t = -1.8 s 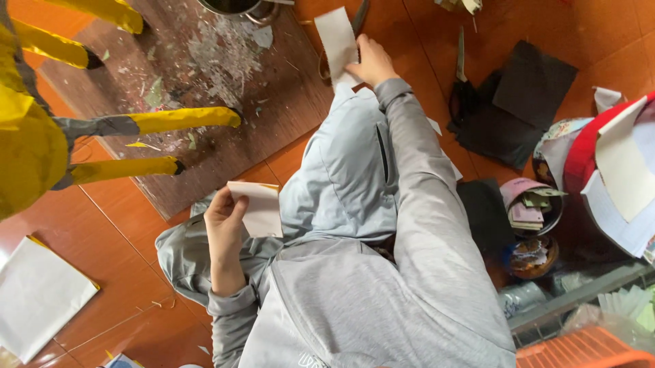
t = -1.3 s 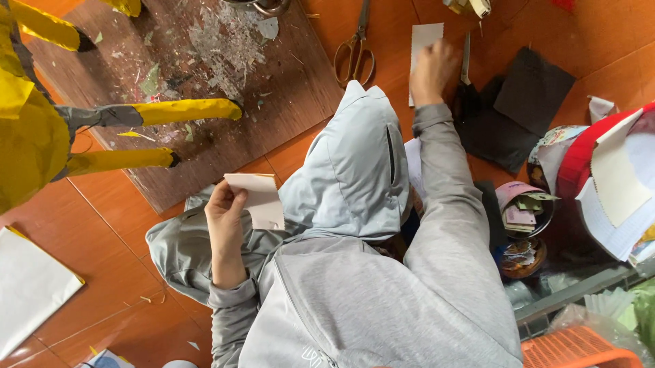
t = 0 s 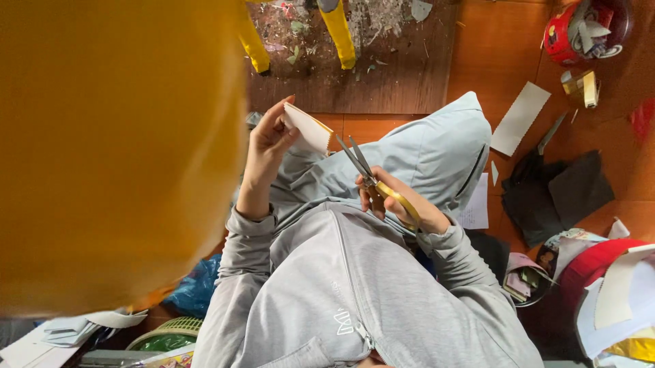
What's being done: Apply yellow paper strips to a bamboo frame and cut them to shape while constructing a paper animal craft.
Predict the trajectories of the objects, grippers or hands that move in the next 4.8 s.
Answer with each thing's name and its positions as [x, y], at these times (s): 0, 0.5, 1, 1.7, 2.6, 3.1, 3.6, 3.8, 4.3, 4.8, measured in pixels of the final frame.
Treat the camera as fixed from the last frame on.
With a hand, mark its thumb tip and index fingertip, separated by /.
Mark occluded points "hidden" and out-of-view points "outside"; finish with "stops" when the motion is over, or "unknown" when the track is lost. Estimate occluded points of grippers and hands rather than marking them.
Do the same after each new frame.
gold-handled scissors: [376, 184] [369, 180] [366, 178] [363, 174] [319, 188] [361, 157] [363, 159] [363, 155] [358, 157] [404, 140]
stack of yellow-and-white paper strips: [309, 128] [309, 127] [326, 141] [332, 152] [302, 134] [303, 138] [303, 133] [313, 133] [323, 129] [315, 140]
left hand: [298, 131]/[291, 99] [299, 129]/[291, 100] [313, 143]/[319, 116] [319, 150]/[326, 128] [292, 121]/[302, 110] [300, 123]/[282, 81] [296, 132]/[292, 84] [301, 136]/[312, 92] [304, 135]/[319, 103] [308, 127]/[321, 94]
right hand: [394, 203]/[356, 184] [385, 195]/[354, 180] [379, 181]/[353, 189] [375, 172]/[349, 181] [326, 190]/[315, 172] [374, 171]/[342, 159] [377, 164]/[343, 163] [381, 156]/[343, 164] [369, 145]/[337, 156] [406, 130]/[379, 139]

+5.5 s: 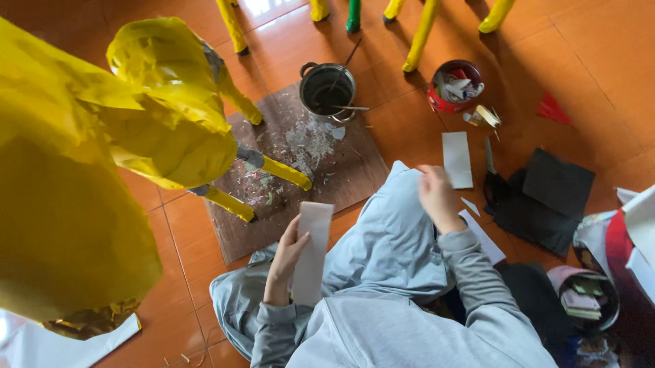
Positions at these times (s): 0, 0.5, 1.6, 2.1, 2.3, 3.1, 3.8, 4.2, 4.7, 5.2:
gold-handled scissors: [408, 241] [455, 246] [455, 246] [455, 246] hidden hidden hidden hidden hidden hidden
stack of yellow-and-white paper strips: [311, 251] [340, 202] stops
yellow paper strip with white back: hidden hidden [310, 248] [290, 231] [293, 230] [302, 224] [295, 218] [300, 223] [297, 227] [288, 232]
thin glue brush: [348, 107] [348, 107] [332, 148] [345, 161] [349, 222] [284, 241] [318, 270] [277, 226] [289, 217] [301, 252]
left hand: [308, 234]/[305, 214] [328, 221]/[325, 212] [298, 254]/[301, 249] [287, 250]/[295, 245] [301, 243]/[305, 235] [304, 243]/[314, 239] [294, 238]/[305, 233] [301, 242]/[312, 237] [299, 245]/[308, 239] [291, 248]/[300, 242]
right hand: [418, 181]/[417, 171] [359, 167]/[358, 155] [346, 159]/[338, 158] [367, 195]/[359, 188] [375, 237]/[367, 237] [316, 247]/[307, 240] [350, 276]/[344, 269] [308, 232]/[299, 224] [321, 224]/[307, 216] [319, 259]/[320, 262]

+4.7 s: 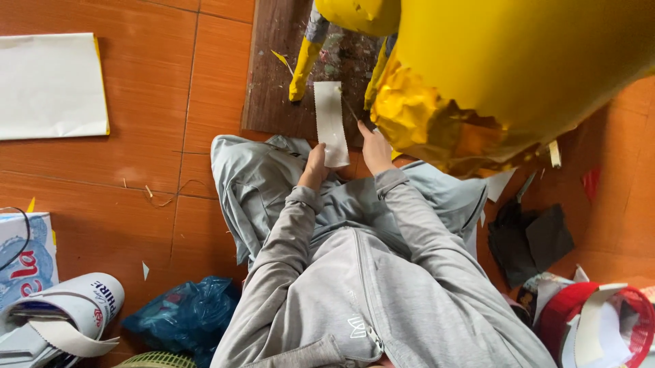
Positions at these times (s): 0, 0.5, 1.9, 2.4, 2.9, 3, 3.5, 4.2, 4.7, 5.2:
yellow paper strip with white back: [331, 124] [325, 123] [315, 123] [318, 110] [355, 128] [375, 132] outside outside outside outside
thin glue brush: [351, 109] [364, 151] hidden [459, 19] [517, 61] stops
left hand: [324, 142]/[331, 141] [319, 140]/[327, 139] [301, 138]/[307, 128] [304, 109]/[302, 105] [354, 134]/[345, 107] [345, 135]/[339, 116] outside outside outside outside
right hand: [369, 135]/[359, 119] [367, 166]/[362, 169] outside [454, 47]/[463, 27] [381, 127]/[381, 116] [414, 141]/[414, 132] outside outside outside outside

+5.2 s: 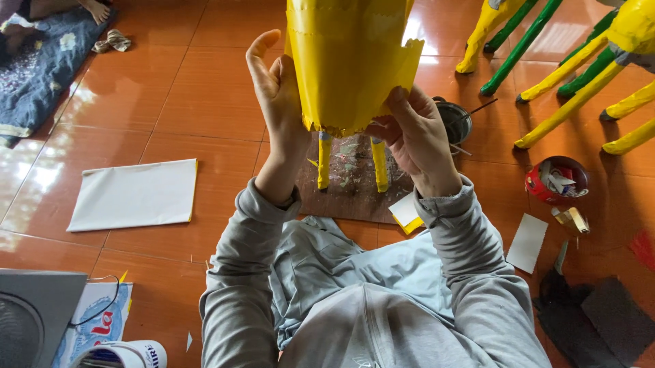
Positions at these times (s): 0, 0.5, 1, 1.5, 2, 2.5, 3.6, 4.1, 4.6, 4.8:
yellow paper strip with white back: [408, 63] [398, 73] hidden hidden hidden hidden hidden hidden hidden hidden
yellow paper animal figure: [346, 56] [346, 56] [346, 56] [346, 56] [346, 56] [346, 56] [346, 56] [281, 98] [300, 127] [331, 157]
left hand: [289, 53]/[280, 35] [314, 58]/[299, 37] [318, 69]/[315, 44] [291, 73]/[291, 54] [268, 82]/[314, 79] [258, 60]/[320, 54] [346, 176]/[327, 161] [311, 153]/[299, 146] [264, 166]/[272, 158] [279, 188]/[291, 176]
right hand: [402, 92]/[379, 87] [395, 90]/[373, 87] [363, 92]/[342, 90] [371, 99]/[357, 87] [389, 108]/[393, 59] [399, 106]/[395, 59] [456, 229]/[440, 220] [442, 230]/[430, 222] [403, 228]/[414, 207] [386, 222]/[394, 207]

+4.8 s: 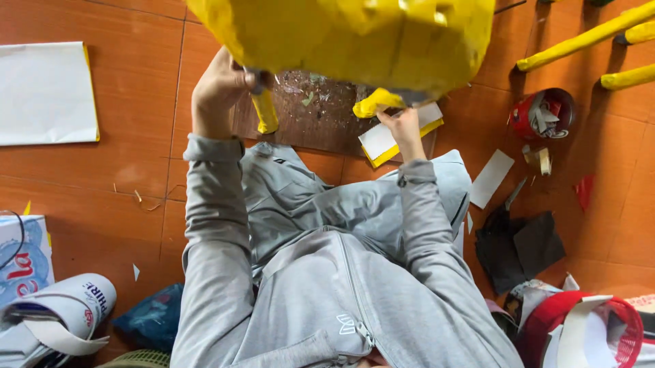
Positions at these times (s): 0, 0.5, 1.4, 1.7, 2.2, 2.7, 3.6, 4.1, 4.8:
gold-handled scissors: [487, 228] [487, 228] [487, 228] [487, 228] [483, 203] [441, 191] [352, 164] [357, 151] [357, 150]
serrated white-backed paper strip: hidden hidden hidden hidden hidden [394, 121] [365, 119] [369, 121] [370, 125]
yellow paper animal figure: [343, 39] [354, 44] outside stops
left hand: [251, 78]/[266, 51] [270, 91]/[284, 65] [307, 169]/[309, 162] [332, 156]/[334, 150] [352, 125]/[337, 109] [351, 127]/[352, 122] [335, 122]/[335, 116] [334, 125]/[334, 119] [335, 126]/[335, 123]
right hand: [379, 114]/[392, 95] [385, 104]/[388, 98] [439, 131]/[447, 121] [480, 211]/[488, 209] [440, 219]/[452, 212] [441, 213]/[457, 202] [360, 165]/[346, 174] [353, 152]/[348, 166] [349, 150]/[345, 159]

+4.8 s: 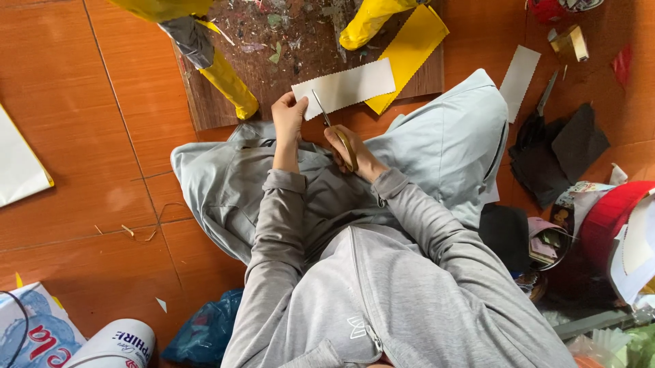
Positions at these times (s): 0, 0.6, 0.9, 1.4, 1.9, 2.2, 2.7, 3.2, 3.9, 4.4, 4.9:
gold-handled scissors: [333, 131] [351, 115] [404, 58] [415, 66] stops
small white paper piece: hidden [299, 99] [287, 102] [295, 113] [308, 104] [320, 101] [323, 118] [293, 116] [307, 130] [307, 129] [290, 126]
thin glue brush: hidden hidden hidden hidden [458, 45] [407, 138] [349, 140] [350, 143] [328, 145] [355, 125] [343, 162]
left hand: [306, 97]/[306, 92] [297, 97]/[298, 90] [280, 94]/[285, 92] [288, 107]/[291, 96] [294, 102]/[303, 89] [315, 115]/[313, 87] [320, 137]/[313, 102] [292, 136]/[278, 102] [307, 145]/[292, 108] [307, 145]/[294, 110] [285, 145]/[275, 109]
right hand: [326, 129]/[325, 138] [339, 113]/[339, 116] [388, 72]/[408, 50] outside [459, 78]/[446, 65] [425, 160]/[413, 151] [389, 171]/[380, 156] [394, 176]/[382, 165] [379, 172]/[367, 161] [388, 163]/[380, 150] [387, 180]/[378, 170]

